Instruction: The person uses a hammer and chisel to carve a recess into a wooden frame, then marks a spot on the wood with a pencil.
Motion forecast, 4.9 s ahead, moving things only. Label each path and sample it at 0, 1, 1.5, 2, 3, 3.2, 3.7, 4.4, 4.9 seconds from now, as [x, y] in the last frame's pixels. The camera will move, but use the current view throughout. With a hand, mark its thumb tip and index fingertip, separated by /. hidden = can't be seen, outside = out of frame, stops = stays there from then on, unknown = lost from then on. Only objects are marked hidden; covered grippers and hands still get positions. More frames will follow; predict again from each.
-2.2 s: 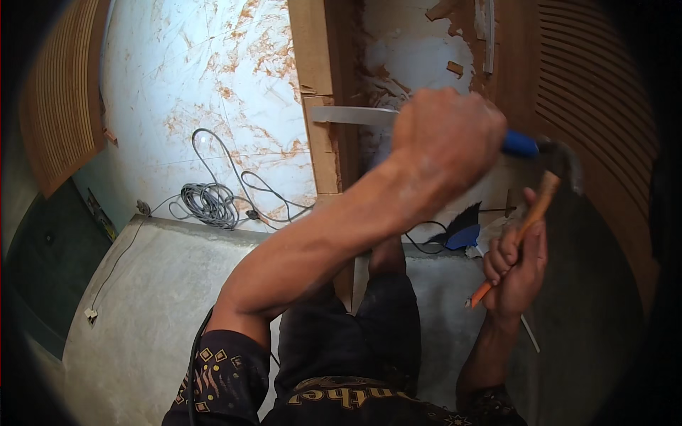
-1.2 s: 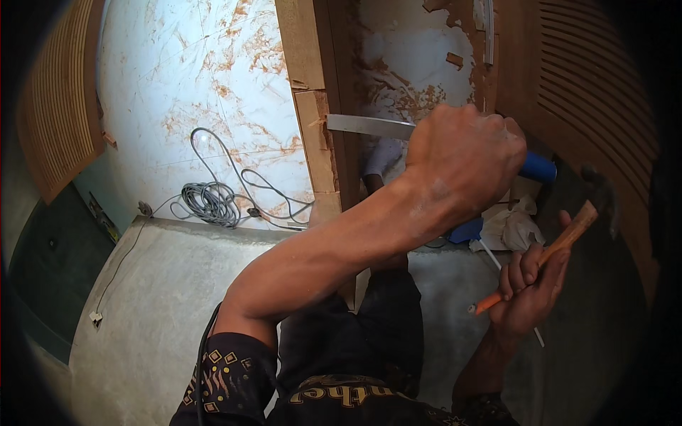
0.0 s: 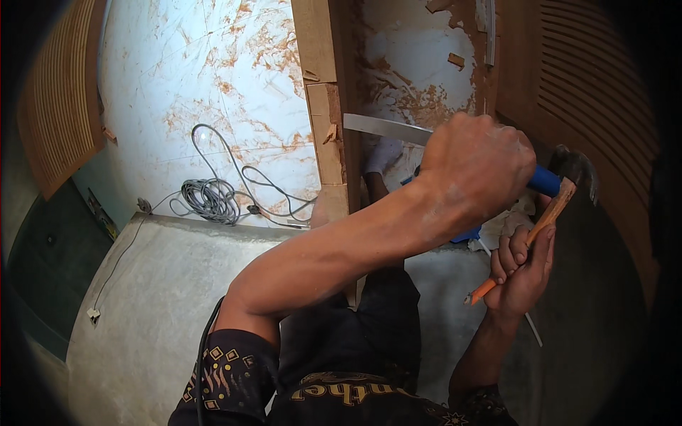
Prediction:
chisel with blue handle: [458, 148] [451, 148] [453, 145] [448, 142] [454, 168] [453, 166] [452, 155] [445, 146] [438, 141]
claw hammer with orange wooden handle: [539, 227] [544, 244] [548, 242] [536, 231] [546, 236] [546, 237] [537, 246] [530, 234] [531, 228]
left hand: [502, 167]/[492, 161] [493, 162]/[485, 158] [494, 158]/[484, 148] [491, 151]/[481, 141] [499, 185]/[494, 173] [497, 177]/[489, 168] [497, 161]/[487, 153] [489, 150]/[481, 143] [484, 147]/[474, 141]
right hand: [554, 226]/[541, 194] [555, 246]/[542, 210] [557, 240]/[543, 208] [549, 227]/[532, 198] [563, 230]/[549, 201] [566, 229]/[551, 199] [555, 252]/[542, 217] [549, 234]/[533, 205] [544, 224]/[524, 197]

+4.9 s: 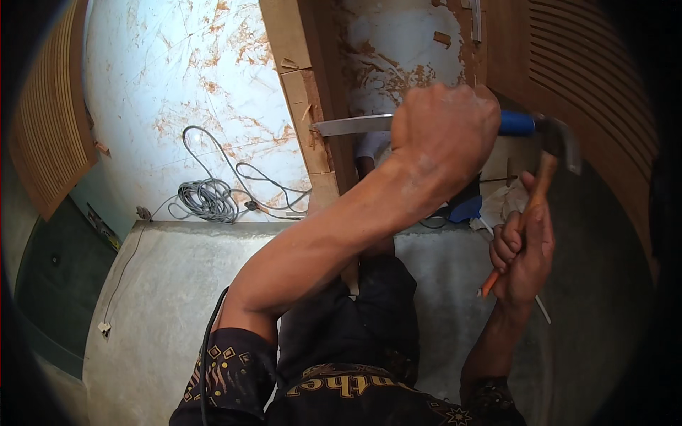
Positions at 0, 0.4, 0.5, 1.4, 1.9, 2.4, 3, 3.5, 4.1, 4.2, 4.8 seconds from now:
chisel with blue handle: [428, 121] [405, 212] [339, 199] [245, 114] [281, 186] [256, 120] [342, 249] [126, 261] [97, 124] [153, 120] [206, 174]
claw hammer with orange wooden handle: [533, 208] [542, 213] [546, 215] [515, 216] [506, 215] [486, 211] [509, 224] [418, 248] [373, 214] [364, 210] [416, 229]
left hand: [478, 126]/[467, 120] [447, 207]/[446, 184] [383, 185]/[377, 159] [302, 86]/[267, 86] [323, 170]/[297, 157] [312, 100]/[280, 85] [409, 307]/[438, 300] [135, 246]/[137, 249] [109, 91]/[120, 92] [178, 92]/[184, 95] [224, 200]/[219, 107]
right hand: [545, 203]/[523, 176] [560, 208]/[542, 177] [562, 210]/[545, 178] [525, 208]/[511, 174] [511, 202]/[499, 171] [488, 200]/[478, 170] [502, 229]/[493, 195] [370, 242]/[412, 235] [319, 214]/[366, 204] [317, 212]/[362, 201] [372, 219]/[412, 197]

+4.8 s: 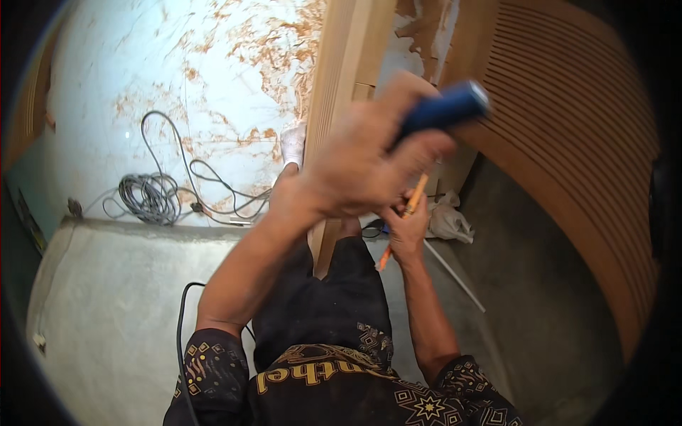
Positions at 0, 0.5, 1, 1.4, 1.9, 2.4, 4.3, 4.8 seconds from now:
chisel with blue handle: [394, 130] [431, 157] [421, 145] [418, 134] [421, 130] [414, 123] [407, 106] [401, 97]
claw hammer with orange wooden handle: [408, 211] [472, 210] [511, 196] [522, 189] [539, 179] [576, 179] [550, 148] [547, 107]
left hand: [444, 144]/[433, 103] [500, 178]/[456, 152] [489, 162]/[442, 131] [483, 150]/[433, 118] [487, 143]/[435, 112] [483, 130]/[428, 103] [470, 92]/[419, 83] [453, 66]/[414, 73]
right hand: [376, 203]/[402, 189] [469, 186]/[474, 183] [510, 170]/[501, 168] [515, 173]/[511, 158] [531, 169]/[527, 149] [572, 183]/[567, 149] [560, 151]/[578, 99] [552, 107]/[554, 59]

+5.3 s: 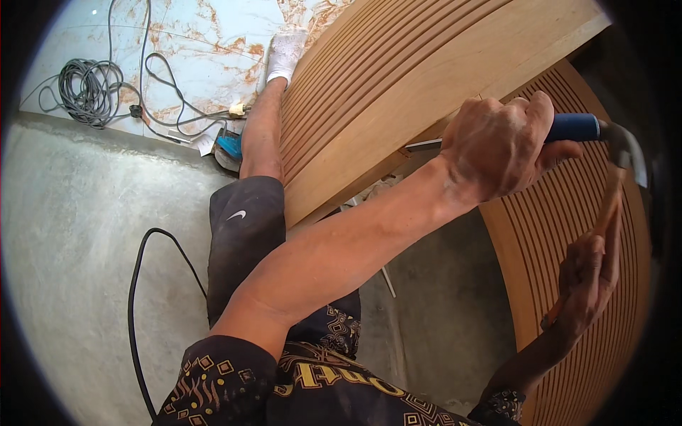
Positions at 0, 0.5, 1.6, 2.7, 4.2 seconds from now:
chisel with blue handle: [503, 132] [500, 139] [500, 175] [505, 161] [507, 185]
claw hammer with orange wooden handle: [599, 229] [601, 239] [590, 251] [573, 255] [593, 236]
left hand: [571, 153]/[528, 122] [569, 162]/[526, 133] [553, 223]/[532, 171] [558, 198]/[530, 155] [570, 214]/[533, 180]
right hand: [598, 233]/[611, 201] [597, 241]/[609, 210] [596, 256]/[607, 230] [579, 264]/[593, 234] [596, 239]/[600, 213]

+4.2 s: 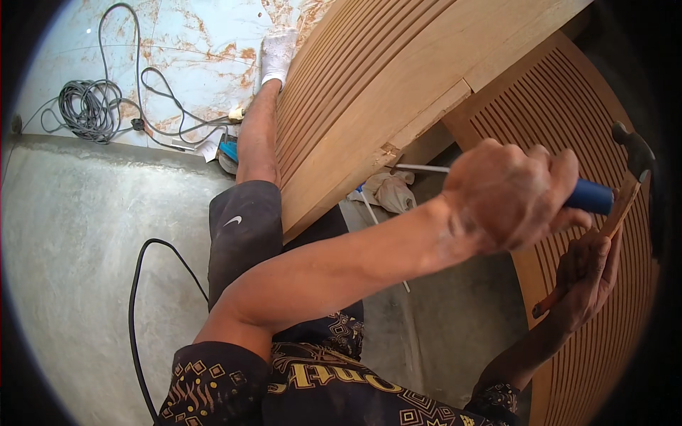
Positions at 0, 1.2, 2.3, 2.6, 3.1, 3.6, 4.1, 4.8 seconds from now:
chisel with blue handle: [506, 181] [497, 144] [496, 146] [491, 144] [505, 165] [509, 160] stops
claw hammer with orange wooden handle: [605, 234] [595, 243] [604, 238] [592, 231] [615, 246] [622, 257] [622, 264] [624, 268]
left hand: [578, 214]/[536, 174] [569, 178]/[531, 128] [565, 174]/[527, 124] [567, 178]/[525, 130] [575, 215]/[537, 161] [580, 216]/[542, 150] [584, 220]/[543, 151] [588, 217]/[545, 159]
right hand: [608, 239]/[613, 207] [599, 256]/[608, 218] [597, 246]/[601, 212] [598, 245]/[605, 209] [619, 250]/[626, 216] [626, 261]/[636, 225] [627, 266]/[638, 230] [628, 270]/[639, 235]

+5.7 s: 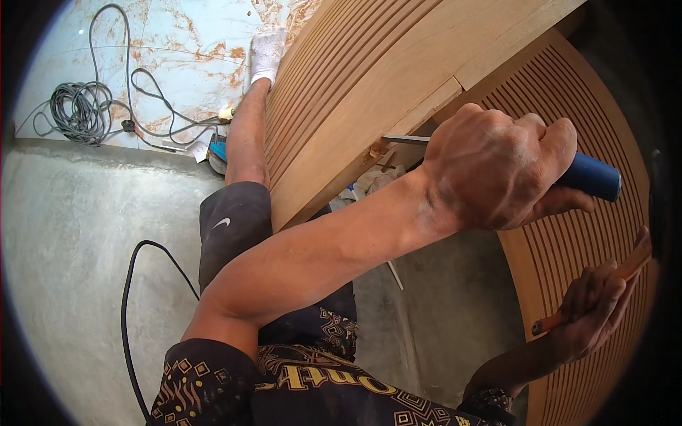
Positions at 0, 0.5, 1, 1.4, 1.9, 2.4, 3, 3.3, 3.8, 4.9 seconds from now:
chisel with blue handle: [504, 155] [502, 149] [501, 137] [496, 128] [492, 122] [486, 120] [486, 128] [499, 146] [501, 153] [497, 136]
claw hammer with orange wooden handle: [618, 275] [609, 262] [602, 246] [615, 228] [594, 222] [605, 215] [598, 222] [599, 228] [611, 259] [602, 228]
left hand: [580, 216]/[537, 151] [572, 196]/[537, 134] [573, 175]/[535, 119] [574, 156]/[529, 110] [570, 144]/[524, 116] [564, 133]/[517, 111] [568, 146]/[522, 121] [571, 178]/[535, 143] [571, 195]/[533, 151] [566, 167]/[530, 120]
right hand: [622, 279]/[635, 241] [602, 275]/[619, 238] [607, 260]/[618, 223] [606, 238]/[613, 203] [602, 229]/[610, 195] [601, 220]/[606, 187] [601, 229]/[607, 198] [603, 232]/[609, 204] [615, 266]/[627, 238] [598, 238]/[609, 203]

